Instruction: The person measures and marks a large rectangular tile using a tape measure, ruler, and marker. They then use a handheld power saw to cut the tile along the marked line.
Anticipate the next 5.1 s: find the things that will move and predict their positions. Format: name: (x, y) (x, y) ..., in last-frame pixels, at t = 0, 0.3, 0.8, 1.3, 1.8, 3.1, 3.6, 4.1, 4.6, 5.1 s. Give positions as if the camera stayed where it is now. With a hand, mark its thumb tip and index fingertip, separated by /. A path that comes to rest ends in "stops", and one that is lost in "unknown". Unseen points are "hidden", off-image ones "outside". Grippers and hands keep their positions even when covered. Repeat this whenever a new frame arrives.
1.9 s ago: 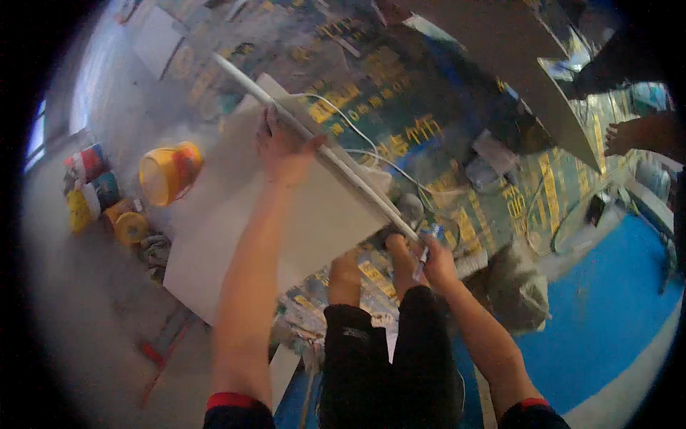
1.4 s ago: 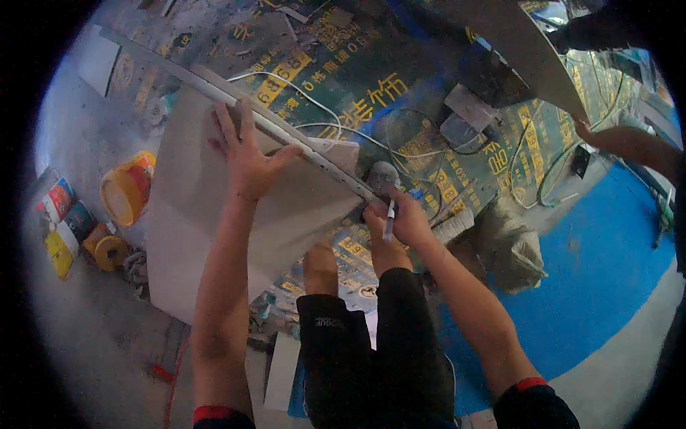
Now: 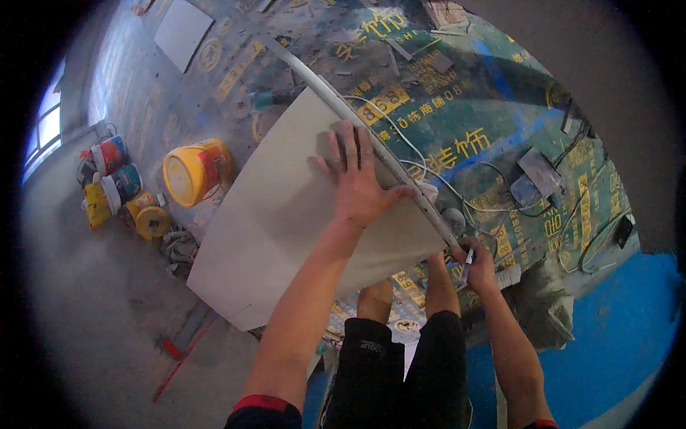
long metal straightedge: (348, 116) (344, 110) (349, 115) (366, 143) (363, 139) (359, 106) (358, 101) (363, 107) (367, 113) (380, 138)
white marker pen: (467, 266) (468, 265) (469, 267) (465, 259) (463, 259) (361, 127) (358, 122) (357, 122) (394, 168) (452, 245)
right hand: (456, 254)/(460, 243) (456, 250)/(457, 244) (455, 253)/(458, 246) (452, 248)/(455, 245) (450, 247)/(453, 243) (341, 124)/(337, 89) (340, 118)/(329, 86) (341, 119)/(332, 89) (376, 159)/(370, 129) (440, 236)/(438, 208)

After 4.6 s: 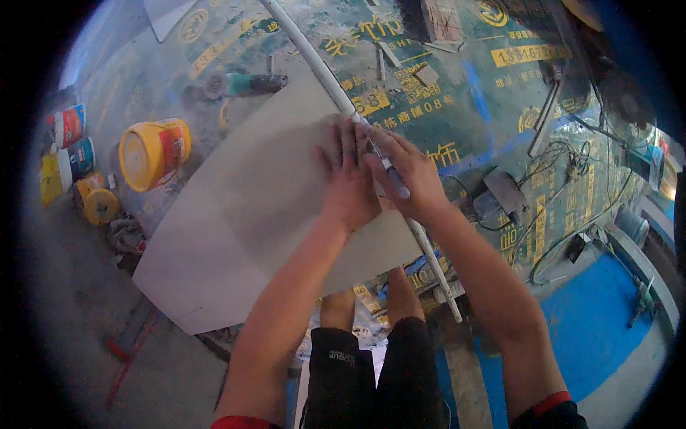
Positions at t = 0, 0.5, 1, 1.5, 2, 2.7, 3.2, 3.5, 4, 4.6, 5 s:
long metal straightedge: (352, 114) (360, 142) (350, 148) (352, 156) (476, 85) (479, 53) stops
white marker pen: (391, 174) (434, 255) (450, 278) (439, 270) (508, 239) (450, 255) (488, 245) (442, 272) (433, 269) hidden hidden
left hand: (390, 189)/(358, 128) (396, 199)/(357, 123) (393, 201)/(354, 122) (389, 202)/(352, 123) (344, 261)/(298, 210) (410, 294)/(399, 286) (333, 327)/(328, 319) (330, 276)/(340, 278) (378, 291)/(374, 281) (291, 226)/(259, 217) (220, 223)/(197, 214)
right hand: (373, 162)/(372, 130) (422, 246)/(423, 218) (441, 271)/(449, 248) (427, 275)/(436, 261) (507, 227)/(513, 214) (458, 258)/(454, 236) (473, 259)/(480, 254) (453, 263)/(441, 259) (429, 261)/(426, 271) (510, 216)/(505, 219) (523, 214)/(512, 213)

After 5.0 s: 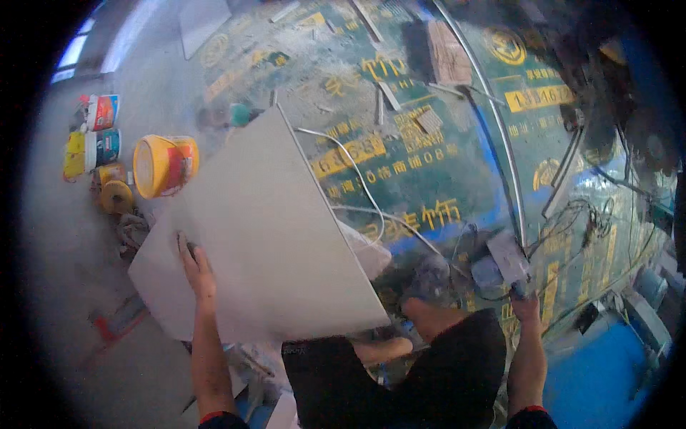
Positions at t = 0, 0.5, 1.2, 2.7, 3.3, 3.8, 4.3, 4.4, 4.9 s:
gray handheld power saw: (504, 264) (512, 247) (395, 87) (329, 66) (335, 63) (332, 57) stops
left hand: (195, 247)/(178, 233) (188, 237)/(170, 228) (194, 240)/(174, 239) (192, 250)/(173, 247) stops
right hand: (533, 286)/(522, 283) (538, 242)/(525, 239) (409, 162)/(403, 131) (325, 106)/(326, 96) (334, 102)/(331, 84) stops

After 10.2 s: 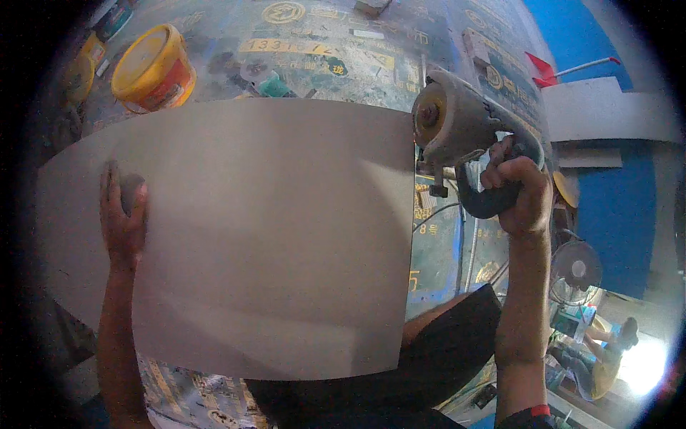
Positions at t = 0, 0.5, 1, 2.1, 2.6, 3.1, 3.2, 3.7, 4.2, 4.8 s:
gray handheld power saw: (471, 131) (470, 134) (471, 136) (472, 144) (471, 149) (472, 156) (470, 156) (470, 163) (470, 168) (469, 174)
right hand: (509, 165)/(503, 151) (509, 170)/(503, 155) (511, 171)/(505, 156) (511, 177)/(505, 164) (512, 182)/(505, 169) (513, 188)/(505, 172) (513, 189)/(505, 172) (515, 195)/(506, 180) (514, 202)/(506, 183) (515, 207)/(506, 192)

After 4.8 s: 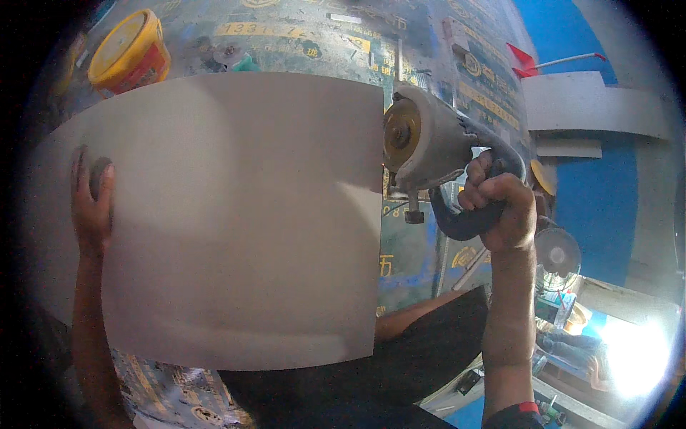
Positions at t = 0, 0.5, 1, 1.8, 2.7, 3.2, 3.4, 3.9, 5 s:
gray handheld power saw: (444, 150) (441, 153) (441, 157) (440, 170) (440, 185) (438, 193) (440, 196) (439, 203) (439, 215)
right hand: (493, 184)/(483, 168) (492, 187)/(481, 171) (495, 193)/(483, 177) (496, 205)/(484, 189) (496, 223)/(485, 205) (494, 231)/(483, 212) (496, 235)/(484, 214) (495, 241)/(483, 218) (495, 255)/(485, 233)

